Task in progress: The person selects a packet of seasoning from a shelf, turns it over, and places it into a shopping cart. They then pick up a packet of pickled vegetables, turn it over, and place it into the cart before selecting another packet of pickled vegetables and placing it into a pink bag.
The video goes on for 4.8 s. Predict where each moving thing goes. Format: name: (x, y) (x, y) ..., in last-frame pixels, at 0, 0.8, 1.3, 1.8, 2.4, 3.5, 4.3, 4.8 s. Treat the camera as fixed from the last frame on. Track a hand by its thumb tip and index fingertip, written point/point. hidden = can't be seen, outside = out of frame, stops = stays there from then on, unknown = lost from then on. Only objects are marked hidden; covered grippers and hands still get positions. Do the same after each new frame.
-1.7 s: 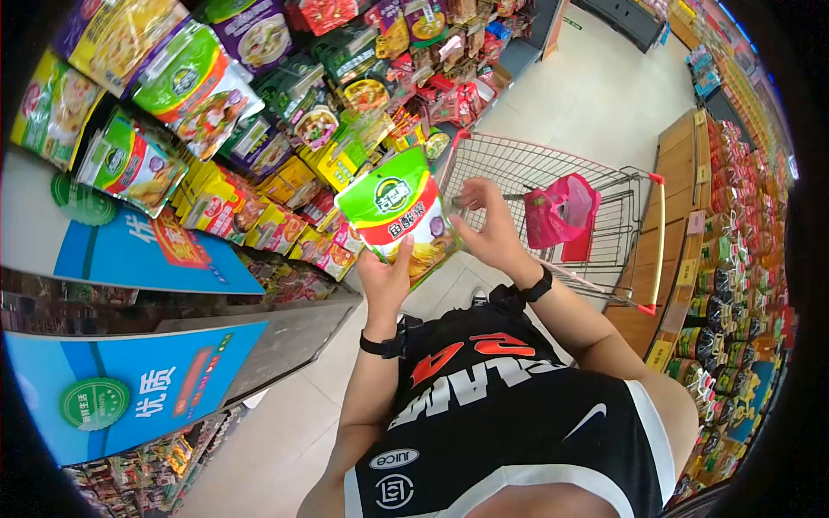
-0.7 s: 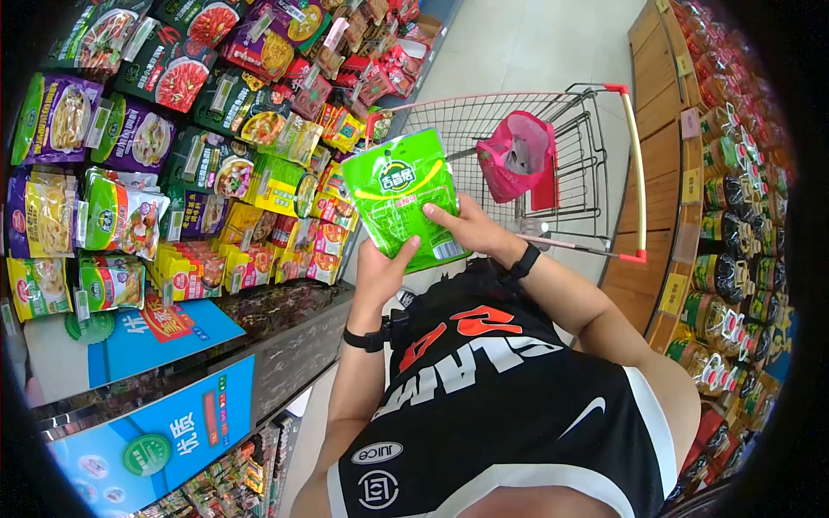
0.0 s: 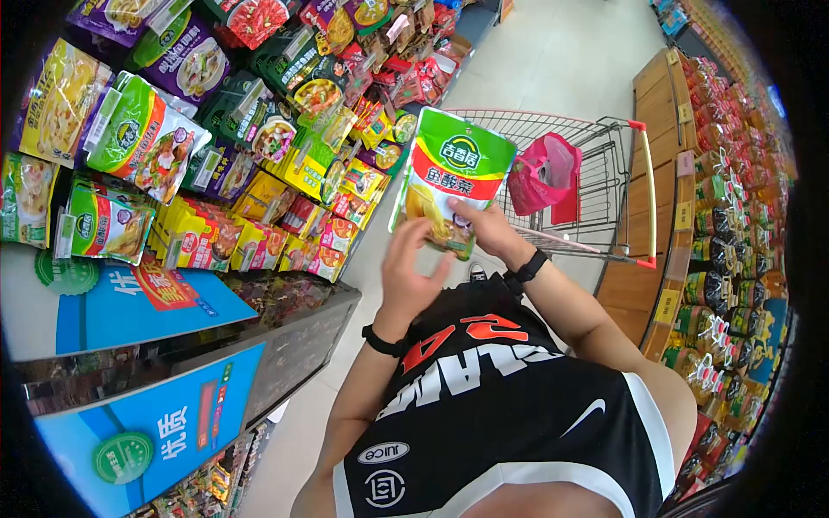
green pickled vegetable packet: (451, 181) (381, 221) (396, 167) (458, 171) (445, 163) (451, 158) (438, 142) (442, 137)
left hand: (450, 252)/(426, 221) (377, 243)/(372, 236) (405, 196)/(389, 175) (455, 191)/(448, 188) (438, 207)/(435, 207) (435, 176)/(422, 166) (435, 145)/(430, 144) (434, 139)/(431, 126)
right hand: (450, 201)/(443, 191) (389, 222)/(391, 212) (409, 153)/(397, 166) (463, 175)/(455, 178) (449, 163)/(448, 161) (460, 158)/(453, 160) (493, 191)/(493, 195) (491, 194)/(491, 197)

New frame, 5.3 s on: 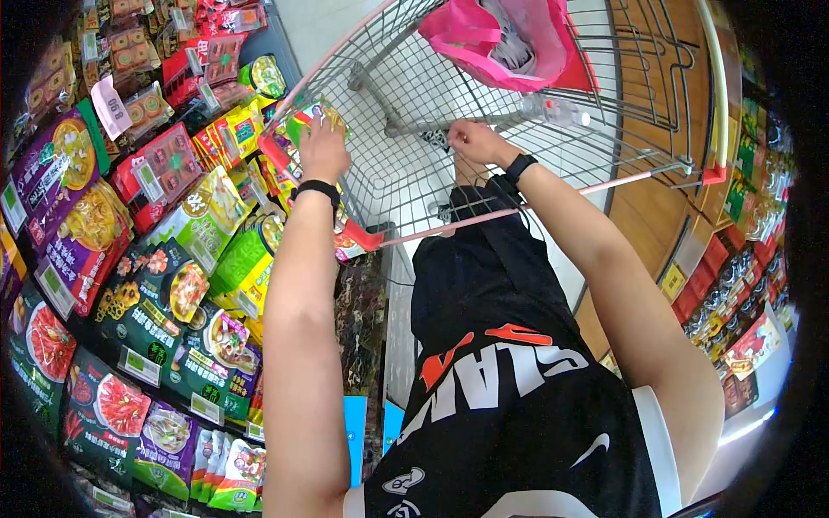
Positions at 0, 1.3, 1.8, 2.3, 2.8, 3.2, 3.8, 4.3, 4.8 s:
green pickled vegetable packet: (278, 487) (278, 487) (278, 487) (276, 489) (303, 502) (341, 471) (352, 450) (349, 409) (355, 417)
left hand: (339, 151)/(337, 130) (412, 283)/(398, 260) (374, 380)/(361, 373) (389, 420)/(381, 416) (381, 440)/(373, 433) (363, 455)/(347, 451) (360, 429)/(351, 433) (357, 391)/(317, 382) (358, 312)/(352, 285)
right hand: (452, 142)/(453, 140) (417, 169)/(418, 162) (336, 459)/(330, 452) (288, 477)/(268, 481) (304, 504)/(291, 498) (342, 469)/(338, 462) (360, 446)/(349, 426) (379, 389)/(367, 375) (389, 387)/(398, 377)

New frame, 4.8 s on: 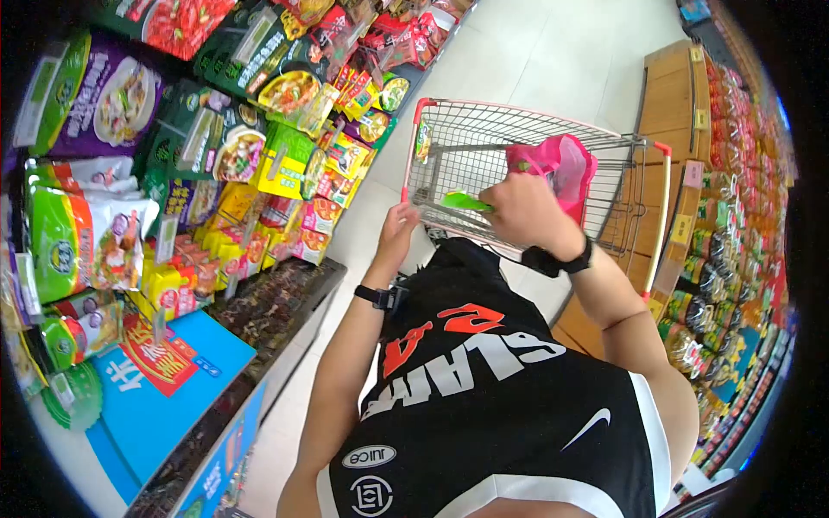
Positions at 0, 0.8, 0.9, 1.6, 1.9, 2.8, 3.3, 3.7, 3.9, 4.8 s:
green pickled vegetable packet: (466, 202) (421, 260) (402, 274) (344, 275) (331, 277) (481, 157) (436, 129) stops
left hand: (416, 213)/(412, 204) (435, 253)/(423, 199) (427, 261)/(430, 224) (353, 263)/(348, 240) (336, 260)/(332, 246) (352, 253)/(356, 254) (389, 259)/(392, 263) (387, 249)/(390, 251) (390, 248)/(391, 249) (396, 261)/(395, 262)
right hand: (491, 208)/(499, 208) (450, 243)/(477, 221) (429, 249)/(455, 226) (368, 247)/(376, 242) (349, 249)/(357, 243) (483, 162)/(483, 159) (430, 144)/(431, 147) (422, 155)/(425, 153) (424, 153)/(424, 149) (423, 148)/(428, 150)

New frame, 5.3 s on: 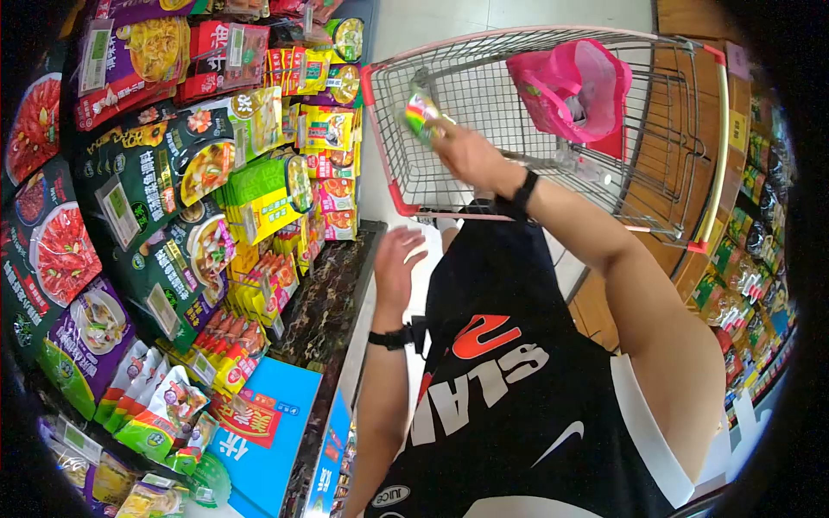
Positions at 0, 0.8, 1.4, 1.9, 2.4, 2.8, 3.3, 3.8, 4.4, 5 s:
green pickled vegetable packet: (417, 119) (444, 163) (473, 163) (486, 137) hidden hidden hidden hidden hidden hidden
green pickled vegetable packet: (424, 117) (457, 179) (477, 153) (491, 130) (479, 91) (479, 92) (481, 93) (487, 87) stops
left hand: (396, 241)/(411, 231) (452, 189)/(452, 175) (387, 206)/(418, 157) (479, 143)/(466, 128) (479, 126)/(477, 128) (477, 104)/(456, 96) (479, 98)/(459, 99) (553, 94)/(526, 79) (561, 99)/(536, 72) (562, 93)/(538, 65)
right hand: (442, 155)/(434, 145) (503, 197)/(500, 179) (516, 133)/(505, 123) (508, 106)/(510, 93) (490, 83)/(489, 68) (491, 110)/(504, 105) (548, 101)/(570, 77) (565, 93)/(599, 70) (601, 103)/(604, 101) (590, 98)/(598, 94)

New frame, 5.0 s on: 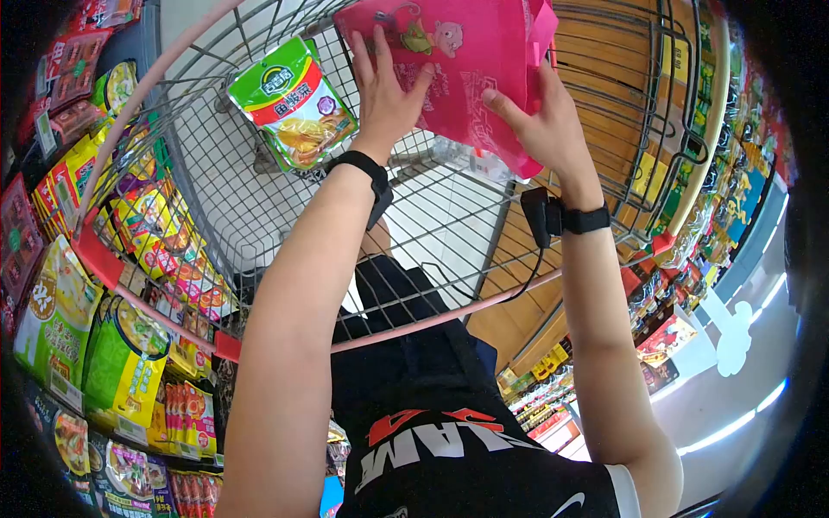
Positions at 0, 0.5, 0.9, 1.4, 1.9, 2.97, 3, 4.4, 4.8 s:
green pickled vegetable packet: (294, 104) (294, 104) (294, 104) (294, 104) (294, 96) (325, 92) (327, 90) stops
left hand: (432, 69)/(377, 29) (432, 63)/(378, 20) (417, 83)/(404, 101) (360, 106)/(313, 99) (307, 110)/(264, 121) (329, 111)/(313, 90) (331, 106)/(316, 86) (267, 432)/(254, 425) (314, 501)/(307, 499)
right hand: (500, 81)/(514, 66) (508, 85)/(524, 84) (507, 65)/(528, 46) (468, 116)/(504, 79) (409, 171)/(414, 165) (400, 184)/(403, 174) (400, 184)/(403, 174) unknown

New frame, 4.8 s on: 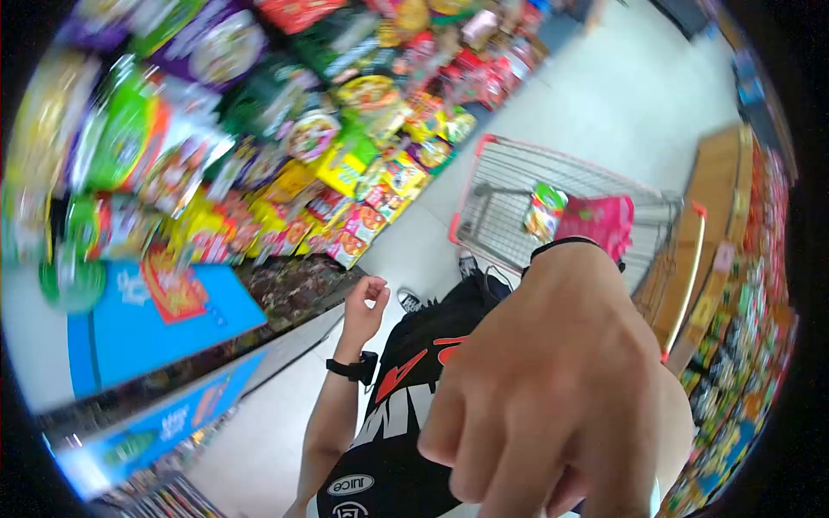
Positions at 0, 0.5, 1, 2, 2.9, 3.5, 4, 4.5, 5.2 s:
green pickled vegetable packet: (113, 227) (113, 227) (111, 233) (271, 332) (413, 297) (496, 252) (562, 213) (546, 229) (524, 238)
left hand: (387, 290)/(383, 285) (303, 366)/(299, 362) (295, 367)/(291, 360) (295, 337)/(291, 321) (412, 317)/(407, 295) (501, 279)/(490, 247) (548, 290)/(552, 247) (508, 239)/(493, 209) (476, 202)/(489, 200)
right hand: (559, 473)/(508, 499) (160, 415)/(148, 407) (130, 251)/(135, 237) (286, 324)/(277, 297) (450, 277)/(435, 276) (511, 254)/(507, 250) (564, 218)/(548, 196) (551, 222)/(535, 215) (534, 233)/(516, 225)

